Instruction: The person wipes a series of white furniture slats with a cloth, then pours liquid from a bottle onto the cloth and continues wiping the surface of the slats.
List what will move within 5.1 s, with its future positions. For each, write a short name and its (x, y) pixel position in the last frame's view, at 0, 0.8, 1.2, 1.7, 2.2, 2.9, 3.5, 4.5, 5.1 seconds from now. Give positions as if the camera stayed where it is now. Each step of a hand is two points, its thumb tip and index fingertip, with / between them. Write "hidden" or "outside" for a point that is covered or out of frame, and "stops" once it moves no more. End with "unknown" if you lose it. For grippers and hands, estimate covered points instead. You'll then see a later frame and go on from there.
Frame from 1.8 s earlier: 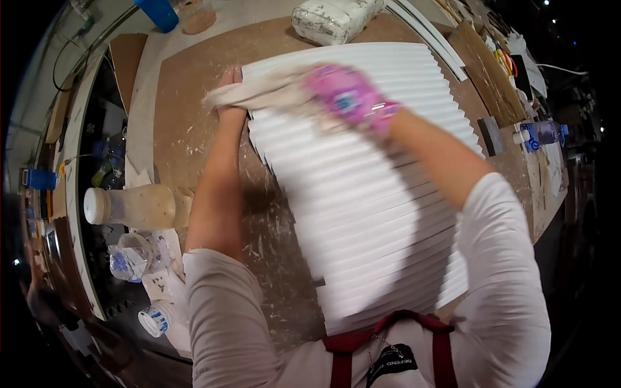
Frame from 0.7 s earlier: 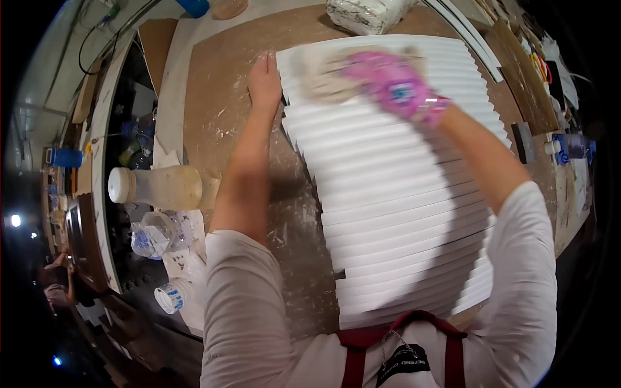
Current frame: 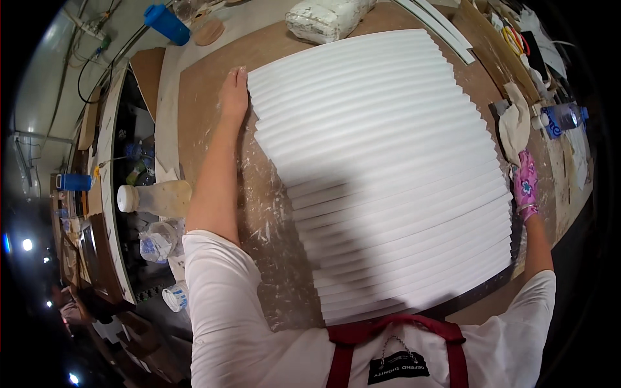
bunch of white furniture slats: (378, 165) (398, 183) (399, 191) (394, 183) (386, 176) (397, 186) (394, 184) (393, 177) (421, 206)
beige rag: (514, 126) (511, 123) (509, 125) (505, 122) (509, 136) (507, 178) (501, 132) (463, 77) (559, 188)
left hand: (241, 69)/(243, 69) (340, 90)/(321, 75) (338, 90)/(314, 71) (407, 254)/(410, 221) (382, 301)/(379, 279) (290, 240)/(300, 217) (270, 151)/(287, 147) (285, 96)/(267, 90) (439, 163)/(443, 144)
right hand: (519, 169)/(521, 152) (516, 166)/(520, 149) (512, 162)/(516, 145) (505, 157)/(511, 142) (522, 156)/(520, 145) (504, 199)/(507, 182) (482, 140)/(483, 125) (462, 98)/(460, 79) (579, 199)/(571, 189)

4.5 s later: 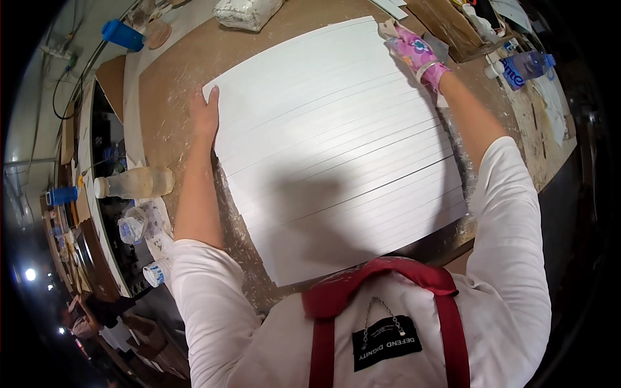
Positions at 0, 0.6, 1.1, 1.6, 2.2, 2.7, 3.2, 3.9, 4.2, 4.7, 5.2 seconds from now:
beige rag: (390, 33) (513, 129) (443, 264) (430, 247) (445, 182) hidden hidden hidden hidden hidden hidden
white cloth: hidden hidden hidden hidden hidden hidden (385, 244) (407, 272) (429, 278) (456, 269) (478, 306)
left hand: (214, 87)/(201, 85) (332, 115)/(336, 97) (438, 277)/(438, 278) (436, 268)/(434, 276) (370, 224)/(365, 217) (363, 203)/(357, 202) (380, 271)/(377, 272) (350, 261)/(351, 262) (396, 271)/(396, 255) (434, 259)/(421, 261) (399, 285)/(388, 259)
right hand: (391, 53)/(388, 35) (542, 140)/(530, 130) (443, 292)/(459, 263) (428, 270)/(428, 260) (459, 176)/(456, 173) (456, 185)/(453, 180) (379, 258)/(374, 254) (433, 282)/(430, 276) (427, 288)/(421, 287) (473, 282)/(468, 274) (524, 291)/(519, 283)

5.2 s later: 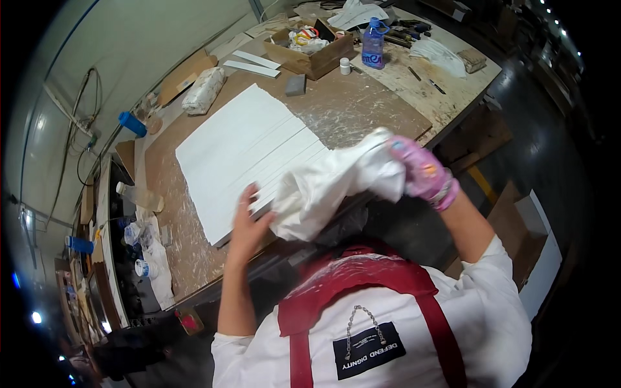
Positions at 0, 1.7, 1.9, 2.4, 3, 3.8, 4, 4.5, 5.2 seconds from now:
white cloth: (330, 184) (180, 209) (130, 152) (123, 188) (215, 153) (228, 172) (228, 178) (226, 183) (220, 181)
white-capped bottle of yellowish liquid: (142, 197) (142, 197) (142, 197) (155, 200) (181, 176) (181, 195) (172, 185) (175, 182) (168, 193)
left hand: (279, 211)/(265, 193) (156, 215)/(164, 210) (144, 222)/(145, 222) (169, 199)/(156, 193) (184, 194)/(178, 169) (179, 209)/(181, 184) (170, 199)/(172, 176) (174, 196)/(177, 172) (167, 209)/(168, 184)
right hand: (391, 153)/(375, 150) (182, 196)/(184, 199) (142, 156)/(139, 155) (135, 195)/(119, 179) (223, 147)/(219, 144) (241, 153)/(228, 160) (244, 151)/(233, 159) (241, 158)/(229, 167) (234, 160)/(223, 169)

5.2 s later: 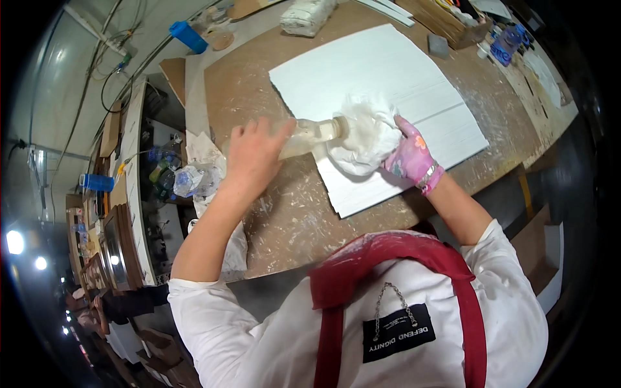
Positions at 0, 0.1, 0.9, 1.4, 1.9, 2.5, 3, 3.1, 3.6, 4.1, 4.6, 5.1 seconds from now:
white cloth: (365, 134) (361, 136) (467, 84) (388, 121) (457, 83) (407, 156) (445, 130) (444, 138) (415, 139) (387, 172) (331, 194) (326, 190)
white-capped bottle of yellowish liquid: (296, 138) (295, 138) (200, 127) (204, 127) (204, 127) (204, 127) (204, 127) (204, 127) (204, 127) (204, 127) hidden hidden
left hand: (276, 159)/(292, 122) (277, 157)/(290, 120) (216, 124)/(195, 125) (332, 157)/(320, 135) (333, 157)/(321, 133) (368, 211)/(354, 166) (364, 211)/(353, 165) (365, 210)/(353, 165) (360, 214)/(326, 180) (359, 214)/(328, 189) (348, 209)/(335, 190) (354, 211)/(335, 193)
right hand: (397, 114)/(370, 119) (392, 114)/(363, 120) (498, 85)/(482, 78) (392, 123)/(397, 116) (441, 98)/(435, 86) (401, 164)/(401, 157) (458, 132)/(457, 123) (460, 144)/(458, 135) (422, 170)/(413, 164) (387, 200)/(379, 194) (353, 220)/(337, 216) (350, 216)/(331, 209)

